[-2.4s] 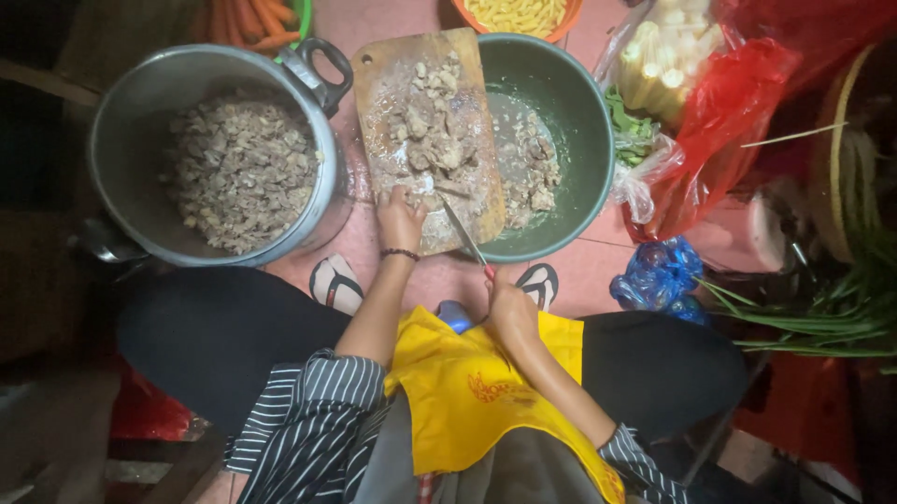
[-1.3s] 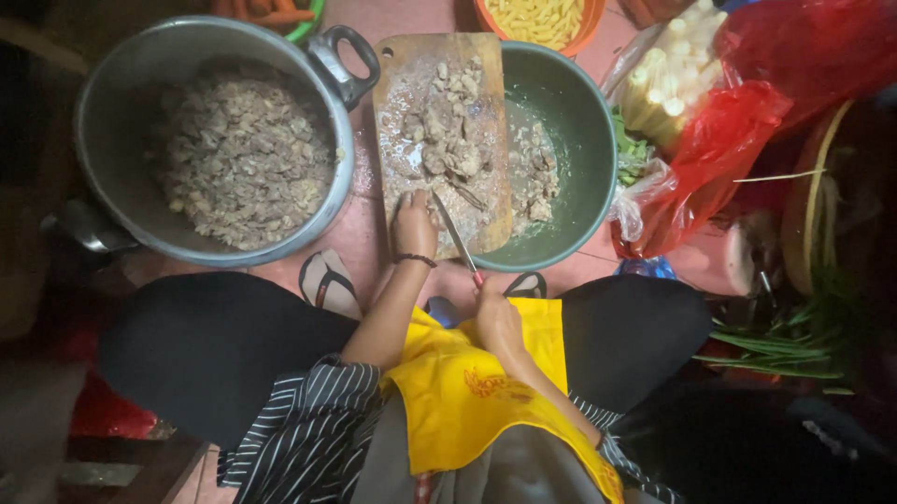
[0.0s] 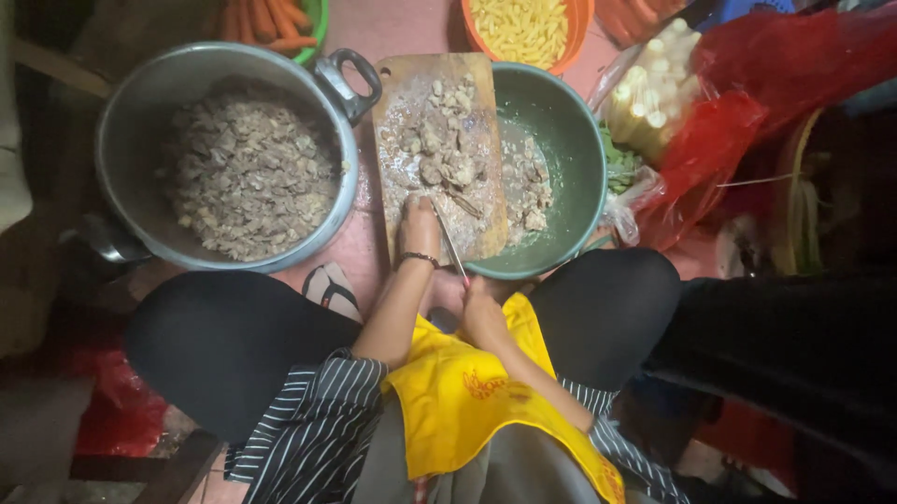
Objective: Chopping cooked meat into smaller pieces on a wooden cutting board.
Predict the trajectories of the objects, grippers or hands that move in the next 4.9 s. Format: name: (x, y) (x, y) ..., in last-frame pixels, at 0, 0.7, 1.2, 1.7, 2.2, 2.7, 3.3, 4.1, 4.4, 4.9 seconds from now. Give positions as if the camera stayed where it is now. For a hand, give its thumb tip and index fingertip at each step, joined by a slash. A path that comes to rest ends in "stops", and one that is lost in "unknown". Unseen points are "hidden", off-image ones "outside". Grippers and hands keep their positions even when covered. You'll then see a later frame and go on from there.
red-handled kitchen knife: (451, 246) (469, 231) (458, 243) (454, 236) (448, 220) (458, 240) (455, 244) (487, 235) (483, 233) (464, 242)
handful of cooked meat pieces: hidden (440, 202) (433, 204) (433, 205) (432, 205) (432, 206) (440, 204) (452, 201) (459, 200) (325, 162)
left hand: (425, 212)/(425, 204) (430, 213)/(430, 194) (432, 214)/(433, 201) (424, 205)/(422, 194) (431, 209)/(430, 206) (431, 212)/(430, 205) (430, 205)/(429, 197) (463, 221)/(458, 200) (457, 222)/(464, 207) (357, 161)/(359, 153)
right hand: (466, 294)/(470, 288) (479, 281)/(491, 279) (470, 300)/(483, 284) (467, 281)/(475, 277) (471, 252)/(464, 265) (471, 284)/(482, 277) (472, 286)/(478, 286) (489, 278)/(500, 278) (486, 277)/(498, 279) (477, 292)/(487, 290)

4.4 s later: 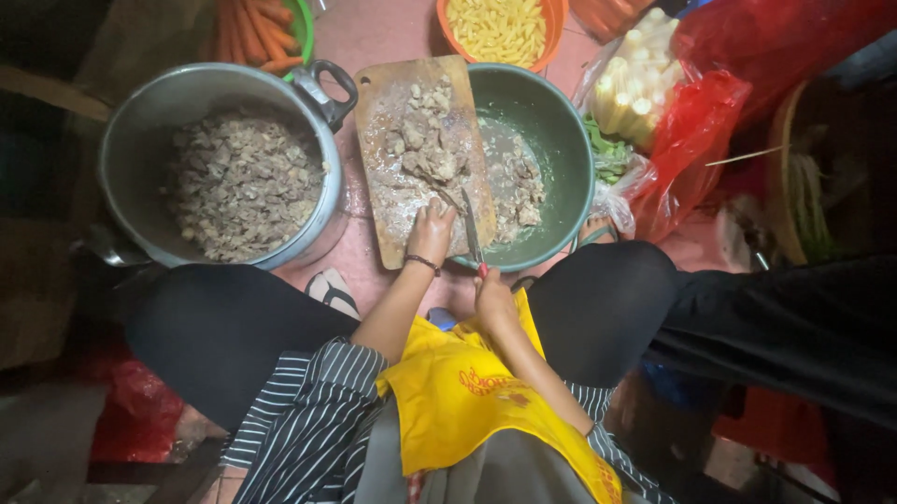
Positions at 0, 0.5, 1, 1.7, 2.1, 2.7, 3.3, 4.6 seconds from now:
red-handled kitchen knife: (472, 235) (453, 244) (459, 239) (446, 241) (435, 235) (431, 233) (429, 228) (458, 234)
handful of cooked meat pieces: (447, 204) (310, 170) hidden hidden hidden hidden hidden hidden
left hand: (446, 225)/(452, 211) (340, 168)/(341, 159) (419, 214)/(421, 215) (384, 201)/(390, 185) (414, 217)/(407, 193) (413, 216)/(403, 197) (409, 213)/(403, 197) (417, 218)/(424, 199)
right hand: (477, 278)/(489, 280) (467, 292)/(478, 290) (461, 300)/(479, 283) (459, 286)/(472, 272) (453, 284)/(462, 278) (451, 274)/(457, 272) (445, 265)/(451, 263) (469, 278)/(482, 277)

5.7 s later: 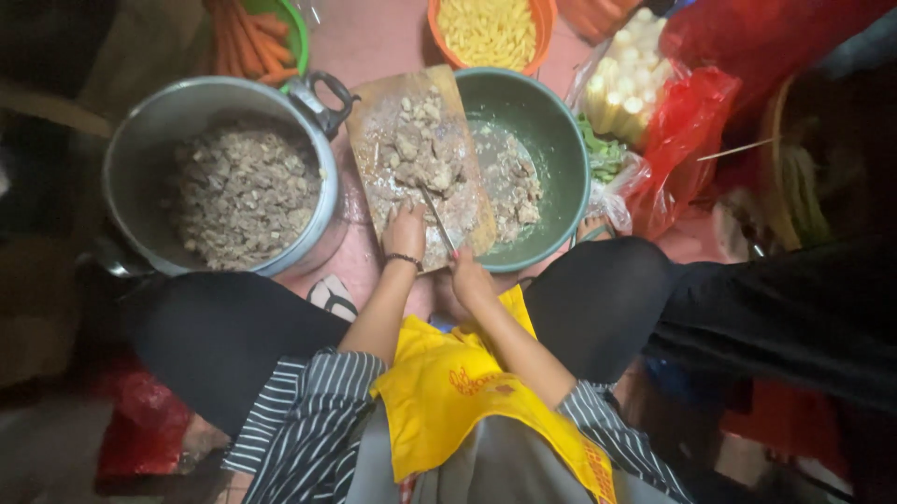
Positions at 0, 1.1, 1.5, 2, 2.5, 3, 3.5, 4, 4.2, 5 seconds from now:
red-handled kitchen knife: (442, 228) (435, 237) (437, 239) (432, 241) (473, 218) (468, 217) (462, 214) (450, 224) (451, 229) (434, 235)
left hand: (423, 222)/(424, 211) (411, 211)/(407, 205) (413, 214)/(405, 205) (400, 208)/(397, 196) (437, 222)/(444, 202) (383, 176)/(391, 178) (360, 163)/(369, 159) (395, 207)/(409, 197) (397, 209)/(404, 196) (408, 209)/(406, 203)
right hand: (454, 258)/(463, 258) (450, 273)/(460, 271) (455, 274)/(467, 274) (450, 280)/(463, 277) (475, 261)/(487, 261) (471, 261)/(482, 259) (466, 260)/(475, 256) (467, 260)/(472, 257) (470, 264)/(477, 261) (461, 290)/(452, 247)

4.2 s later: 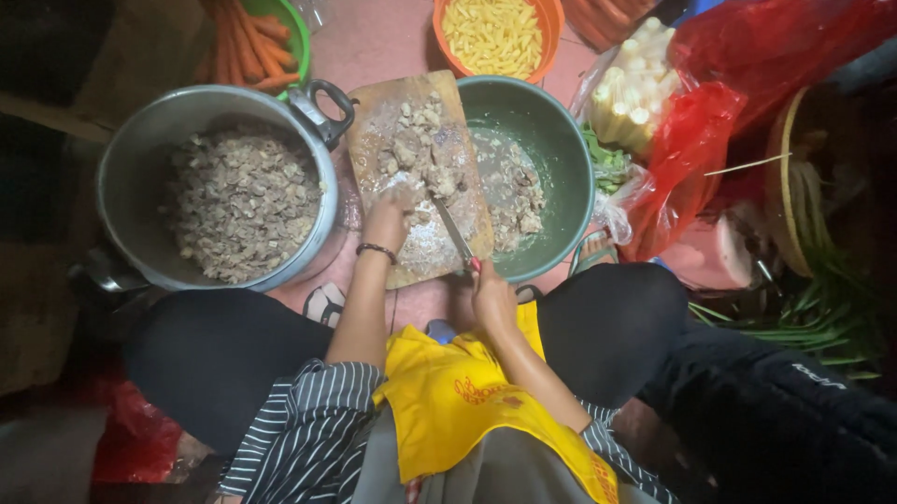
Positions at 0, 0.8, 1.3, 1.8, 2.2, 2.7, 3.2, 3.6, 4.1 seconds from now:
red-handled kitchen knife: (457, 237) (440, 242) (438, 251) (439, 255) (453, 250) (440, 252) (439, 241) (454, 245) (430, 235)
left hand: (403, 215)/(411, 203) (414, 216)/(412, 209) (415, 220)/(412, 213) (399, 199)/(399, 187) (395, 213)/(400, 207) stops
right hand: (475, 272)/(482, 269) (466, 298)/(458, 255) (463, 309)/(457, 262) (467, 311)/(458, 267) (476, 307)/(470, 260) (464, 321)/(460, 270) (469, 296)/(459, 257) (471, 317)/(473, 261) (459, 282)/(444, 244)

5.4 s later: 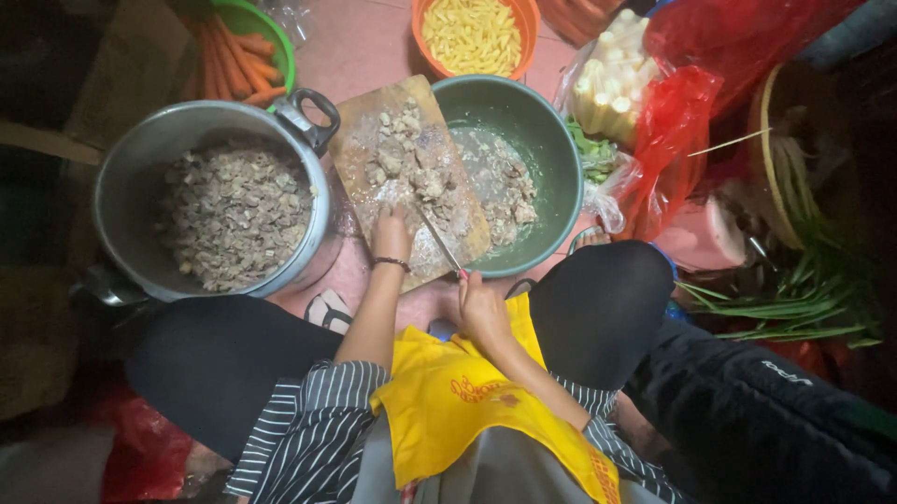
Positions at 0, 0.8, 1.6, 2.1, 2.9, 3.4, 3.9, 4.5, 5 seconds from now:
red-handled kitchen knife: (443, 246) (438, 251) (421, 234) (430, 244) (427, 238) (482, 214) (480, 213) (491, 215) (481, 225)
cooked meat chunk: (408, 213) (407, 215) (405, 216) (404, 217) (405, 218) (435, 210) (448, 212) (456, 209) hidden
left hand: (412, 227)/(401, 210) (403, 218)/(403, 206) (399, 216)/(397, 208) (398, 218)/(398, 208) (403, 219)/(398, 210) (423, 197)/(410, 186) (449, 226)/(447, 213) (452, 220)/(455, 204) (294, 133)/(283, 124)
right hand: (460, 281)/(472, 282) (452, 283)/(462, 282) (437, 267)/(444, 266) (446, 272)/(454, 275) (442, 271)/(451, 269) (492, 255)/(498, 257) (488, 254)/(494, 257) (499, 257)/(502, 260) (493, 265)/(499, 266)

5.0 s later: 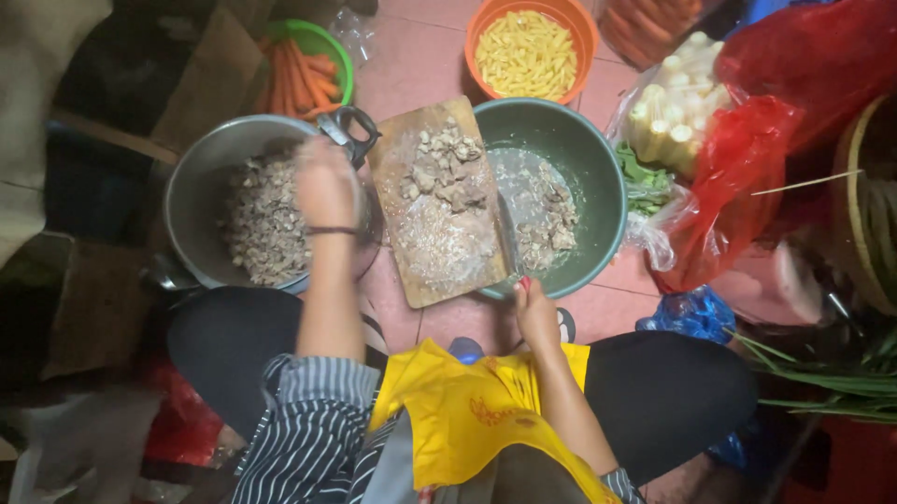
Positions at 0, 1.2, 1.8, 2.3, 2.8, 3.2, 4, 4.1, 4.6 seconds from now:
red-handled kitchen knife: (510, 244) (464, 255) (461, 251) (488, 265) (469, 267) (466, 255) (466, 267) (466, 264) (506, 229)
left hand: (335, 149)/(327, 141) (436, 243)/(441, 228) (435, 238)/(436, 224) (443, 243)/(453, 234) (452, 251)/(450, 236) (454, 250)/(449, 240) (433, 230)/(435, 231) (437, 230)/(435, 216) (465, 236)/(465, 231)
right hand: (518, 285)/(526, 287) (497, 312)/(488, 275) (494, 308)/(483, 269) (505, 314)/(509, 304) (488, 308)/(492, 303) (479, 299)/(484, 294) (477, 307)/(488, 307) (478, 308)/(488, 302) (503, 279)/(511, 278)

